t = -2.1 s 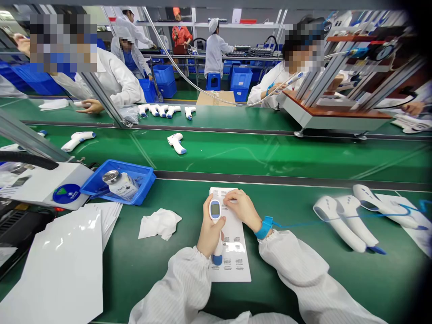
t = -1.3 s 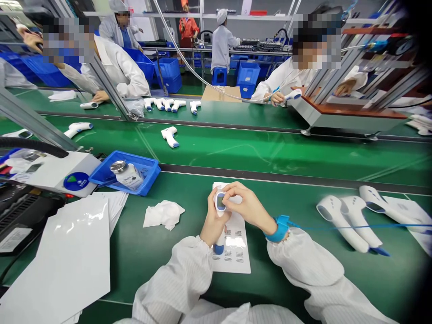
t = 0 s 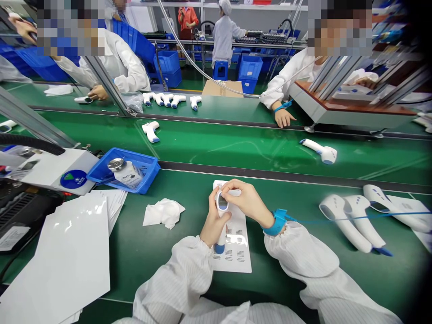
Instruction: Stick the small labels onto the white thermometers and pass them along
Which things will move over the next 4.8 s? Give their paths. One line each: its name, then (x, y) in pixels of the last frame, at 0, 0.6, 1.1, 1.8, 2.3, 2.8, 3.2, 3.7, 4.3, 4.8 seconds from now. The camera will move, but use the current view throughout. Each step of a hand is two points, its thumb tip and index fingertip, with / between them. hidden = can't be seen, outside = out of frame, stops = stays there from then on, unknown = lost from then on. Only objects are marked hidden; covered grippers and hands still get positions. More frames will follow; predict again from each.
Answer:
white and blue thermometer: (221, 217) (221, 218) (220, 219) (220, 219) (220, 219) (220, 218) (220, 218) (220, 219) (219, 214) (214, 206)
left hand: (230, 211)/(219, 188) (228, 207)/(217, 188) (227, 210)/(216, 188) (228, 214)/(216, 188) (226, 206)/(217, 188) (223, 206)/(217, 188) (224, 205)/(217, 188) (224, 204)/(218, 188) (218, 196)/(218, 187) (219, 201)/(213, 184)
right hand: (224, 193)/(224, 196) (223, 194)/(223, 196) (223, 194)/(223, 196) (224, 194)/(223, 196) (223, 195)/(224, 196) (225, 194)/(224, 196) (225, 195)/(223, 195) (225, 195)/(223, 195) (226, 189)/(225, 191) (226, 203)/(229, 206)

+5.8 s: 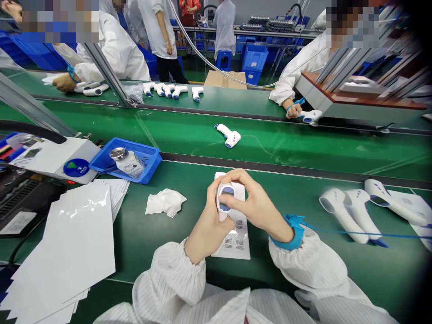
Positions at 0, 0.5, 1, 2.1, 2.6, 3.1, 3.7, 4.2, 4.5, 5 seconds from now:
white and blue thermometer: (224, 203) (223, 210) (203, 194) (243, 97) stops
white and blue thermometer: (229, 136) (229, 136) (229, 136) (196, 158) (204, 185) (209, 194) (218, 216) (224, 207) (226, 205) (226, 202)
white and blue thermometer: (311, 116) (311, 116) (311, 116) (311, 116) (286, 132) (302, 195) (307, 200) stops
left hand: (230, 218)/(225, 179) (229, 224)/(227, 182) (220, 195)/(202, 168) (191, 179)/(162, 156) (213, 176)/(196, 162) (217, 187)/(201, 171) (227, 213)/(213, 192) (233, 202)/(221, 183) (234, 202)/(223, 182) (236, 204)/(225, 182)
right hand: (222, 195)/(223, 186) (230, 200)/(220, 191) (218, 203)/(218, 196) (207, 157)/(199, 143) (280, 128)/(288, 126) (310, 180)/(298, 174) (244, 218)/(240, 219) (240, 218)/(238, 220) (243, 236)/(242, 239) (232, 195)/(233, 196)

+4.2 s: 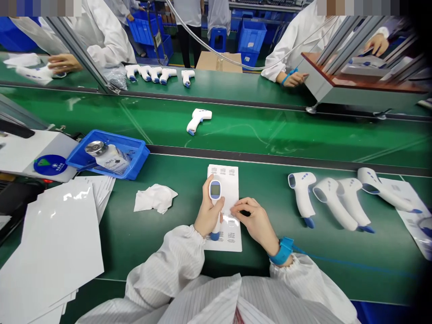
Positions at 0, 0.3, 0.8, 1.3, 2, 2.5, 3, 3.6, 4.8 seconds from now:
left hand: (226, 196)/(213, 176) (226, 196)/(215, 176) (228, 198)/(217, 176) (227, 200)/(217, 176) (228, 200)/(217, 175) (222, 195)/(216, 177) (221, 196)/(216, 177) (218, 186)/(221, 178) (226, 207)/(215, 174)
right hand: (233, 211)/(231, 213) (235, 230)/(234, 234) (224, 189)/(224, 190) (224, 184)/(223, 186) (224, 183)/(223, 185) (224, 183)/(222, 185) (224, 183)/(222, 185) (222, 183)/(222, 183) (215, 191)/(220, 179)

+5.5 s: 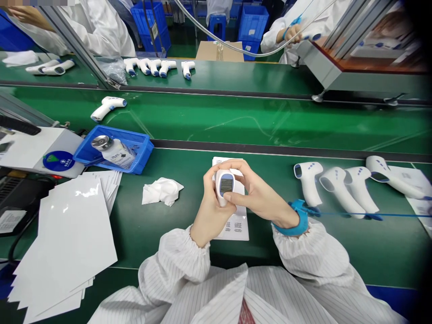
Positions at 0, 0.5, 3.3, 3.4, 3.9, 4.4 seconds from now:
white and blue thermometer: (224, 188) (224, 190) (194, 92) stops
white and blue thermometer: (308, 181) (308, 181) (193, 186) (195, 190) (209, 198) (212, 197)
white and blue thermometer: hidden hidden hidden (290, 163) (305, 184) (305, 184)
left hand: (234, 202)/(221, 167) (233, 203)/(221, 167) (206, 178)/(183, 160) (208, 180)/(187, 162) (222, 192)/(207, 175) (221, 192)/(208, 175)
right hand: (224, 195)/(220, 170) (234, 170)/(228, 170) unknown

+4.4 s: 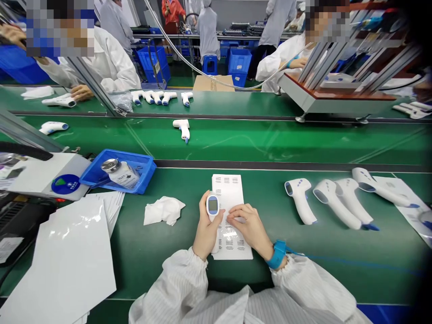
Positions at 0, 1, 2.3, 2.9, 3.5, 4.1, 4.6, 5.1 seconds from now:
white and blue thermometer: (213, 214) (228, 215) (228, 217) (228, 219) (227, 211) (220, 200) (221, 215) (228, 213)
left hand: (222, 209)/(209, 193) (237, 216)/(224, 194) (234, 216)/(223, 195) (228, 213)/(222, 196) (227, 200)/(226, 192) (223, 203)/(218, 187) (224, 201)/(219, 187) (233, 228)/(224, 190)
right hand: (229, 220)/(228, 223) (230, 203)/(231, 206) (229, 202)/(229, 203) (229, 201)/(229, 203) (234, 194)/(234, 195) (232, 206)/(236, 204) (231, 200)/(236, 192) (233, 197)/(229, 195)

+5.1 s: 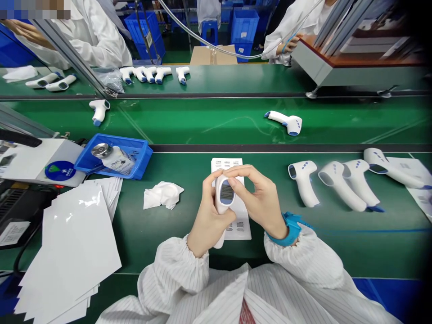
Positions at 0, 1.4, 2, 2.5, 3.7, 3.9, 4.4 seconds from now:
white and blue thermometer: (223, 198) (194, 99) stops
white and blue thermometer: (286, 122) (250, 127) (199, 175) (204, 172) (228, 198) stops
left hand: (231, 212)/(222, 174) (197, 172)/(191, 160) (210, 172)/(193, 155) (214, 171)/(201, 152) (236, 202)/(225, 177) stops
right hand: (231, 181)/(226, 179) (254, 133)/(259, 124) (223, 175)/(219, 172) (217, 176)/(217, 178) (230, 185)/(232, 187) stops

